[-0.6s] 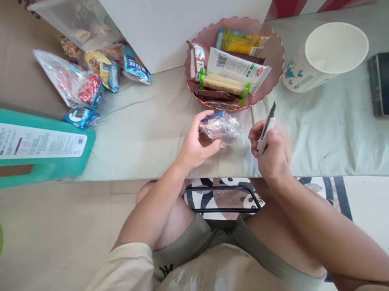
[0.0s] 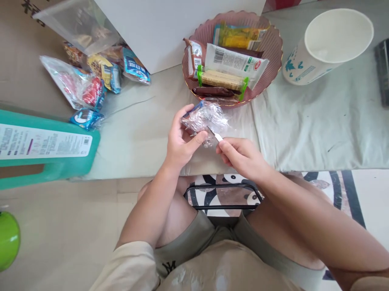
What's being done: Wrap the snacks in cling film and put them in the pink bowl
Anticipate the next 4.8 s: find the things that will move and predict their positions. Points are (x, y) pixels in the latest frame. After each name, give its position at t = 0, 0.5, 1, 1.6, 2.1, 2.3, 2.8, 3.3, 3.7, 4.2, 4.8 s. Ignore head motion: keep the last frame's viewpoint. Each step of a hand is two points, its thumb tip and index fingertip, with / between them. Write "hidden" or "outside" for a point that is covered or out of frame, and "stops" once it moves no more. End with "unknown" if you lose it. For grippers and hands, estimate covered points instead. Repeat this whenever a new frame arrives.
white utility knife: (219, 139) (244, 130) (267, 124) stops
clear cling film sheet: (205, 121) (197, 125) (200, 132) (206, 132) (212, 130) (216, 136) (209, 139) (217, 149) (223, 160) (217, 158) (200, 151)
brown cookie packet: (202, 121) (196, 126) (200, 135) (224, 139) (220, 129) (223, 135) (224, 137) (229, 140) (221, 148) (218, 149) (231, 156)
blue cookie packet: (194, 110) hidden hidden (212, 140) (215, 139) (213, 142) (214, 144) (216, 147) (210, 156) (209, 157) (216, 150)
left hand: (207, 136)/(194, 104) (194, 127)/(181, 124) (195, 134)/(191, 124) (189, 123)/(184, 125) (166, 128)/(169, 132) (181, 128)/(183, 122) (185, 137)/(185, 140) (194, 175)/(196, 182) (204, 171)/(206, 172) (188, 135)/(189, 135) (187, 114)/(181, 126)
right hand: (215, 141)/(218, 157) (245, 135)/(239, 128) (228, 141)/(223, 131) (225, 148)/(218, 128) (257, 135)/(249, 136) (254, 136)/(249, 125) (244, 136)/(238, 137) (245, 163)/(244, 166) (250, 158)/(250, 139) (223, 161)/(211, 137) (227, 154)/(223, 143)

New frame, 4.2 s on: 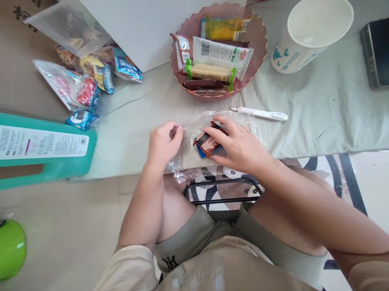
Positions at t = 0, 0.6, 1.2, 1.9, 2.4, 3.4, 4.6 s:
clear cling film sheet: (210, 150) (195, 144) (210, 140) (212, 145) (203, 144) (214, 139) (216, 146)
brown cookie packet: (211, 141) (223, 146) (230, 4) (213, 58) stops
blue cookie packet: (202, 150) (208, 141) (220, 29) (226, 34) stops
left hand: (181, 129)/(182, 129) (178, 109)/(174, 121) (181, 108)/(177, 122) (184, 107)/(179, 122) (183, 110)/(180, 124) (186, 112)/(178, 121) (219, 122)/(211, 127)
right hand: (216, 152)/(203, 130) (219, 145)/(213, 133) (220, 29)/(235, 7) (207, 55)/(210, 24) (229, 129)/(233, 113) (274, 87)/(260, 97) (245, 103)/(242, 111)

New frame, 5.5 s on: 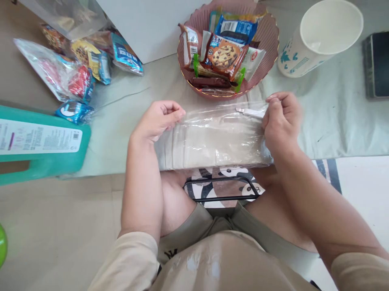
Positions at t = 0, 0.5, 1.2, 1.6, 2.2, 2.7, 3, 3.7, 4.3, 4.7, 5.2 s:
clear cling film sheet: (216, 139) (212, 127) (219, 112) (221, 113) (216, 121) (208, 128) (204, 131) (206, 122) (215, 143) (222, 121) (223, 120)
left hand: (192, 121)/(184, 121) (174, 98)/(159, 100) (180, 110)/(177, 107) (177, 109)/(168, 112) (159, 93)/(167, 106) (174, 118)/(167, 96) (175, 123)/(167, 111) (173, 128)/(170, 99) (174, 123)/(176, 91) (222, 132)/(217, 127) (218, 129)/(214, 112)
right hand: (272, 92)/(266, 103) (243, 125)/(253, 122) (262, 104)/(272, 110) (264, 106)/(262, 119) (272, 117)/(260, 131) (259, 132)/(246, 143) (259, 140)/(242, 144) (240, 142)/(243, 134) (222, 152)/(224, 153) (227, 135)/(224, 132) (236, 122)/(228, 111)

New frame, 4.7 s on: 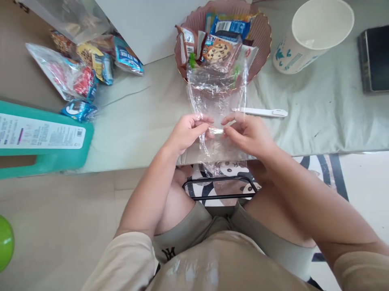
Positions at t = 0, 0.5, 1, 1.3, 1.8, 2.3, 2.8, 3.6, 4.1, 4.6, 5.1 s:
clear cling film sheet: (218, 117) (218, 117) (224, 119) (223, 135) (216, 128) (221, 118) (222, 127) (225, 117) (228, 122) (271, 63) (303, 37)
left hand: (217, 128)/(213, 123) (213, 125)/(210, 109) (215, 119)/(210, 120) (202, 118)/(205, 121) (206, 124)/(201, 111) (212, 120)/(206, 115) (203, 118)/(201, 118) (216, 125)/(210, 114) (224, 114)/(229, 116) (262, 53)/(270, 29) (302, 24)/(310, 41)
right hand: (223, 131)/(220, 128) (231, 118)/(223, 108) (233, 115)/(225, 120) (238, 119)/(237, 127) (230, 119)/(238, 103) (233, 114)/(232, 112) (236, 116)/(237, 117) (229, 128)/(239, 129) (225, 125)/(232, 110) (287, 76)/(286, 80) outside/(350, 49)

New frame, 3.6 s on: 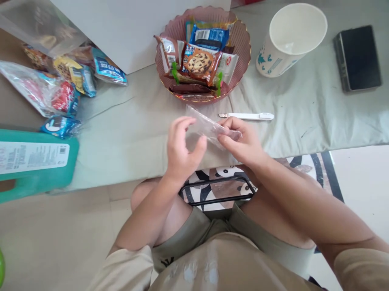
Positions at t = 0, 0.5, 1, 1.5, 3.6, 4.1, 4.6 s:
clear cling film sheet: (211, 128) (215, 132) (250, 75) (283, 44) hidden hidden hidden
film-wrapped blue Oreo packet: (61, 127) (61, 127) (61, 127) hidden (52, 133) outside hidden
film-wrapped red and light-blue snack packets: (43, 89) (43, 89) (43, 89) (43, 89) (32, 84) (32, 105) hidden
left hand: (203, 137)/(197, 125) (210, 126)/(216, 125) (241, 66)/(244, 45) (281, 31)/(290, 46) unknown
right hand: (216, 139)/(226, 139) (213, 135)/(219, 119) (269, 84)/(269, 87) (361, 37)/(327, 55) (61, 139)/(65, 124) (55, 127)/(42, 114) unknown

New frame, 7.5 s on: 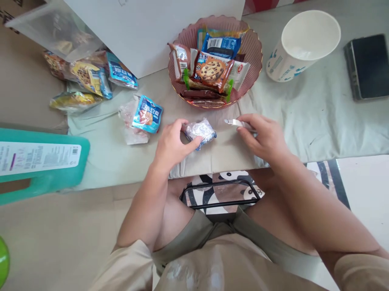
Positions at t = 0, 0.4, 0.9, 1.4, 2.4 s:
white utility knife: (240, 124) (225, 132) (222, 135) (223, 136) (236, 131)
film-wrapped blue Oreo packet: (199, 132) (205, 131) (211, 130) (210, 128) (198, 127)
left hand: (199, 138)/(189, 125) (204, 141)/(201, 120) (207, 145)/(211, 122) (206, 141)/(210, 124) (192, 137)/(186, 117)
right hand: (238, 128)/(234, 123) (223, 138)/(219, 134) (223, 138)/(219, 135) (221, 138)/(220, 136) (234, 134)/(231, 132)

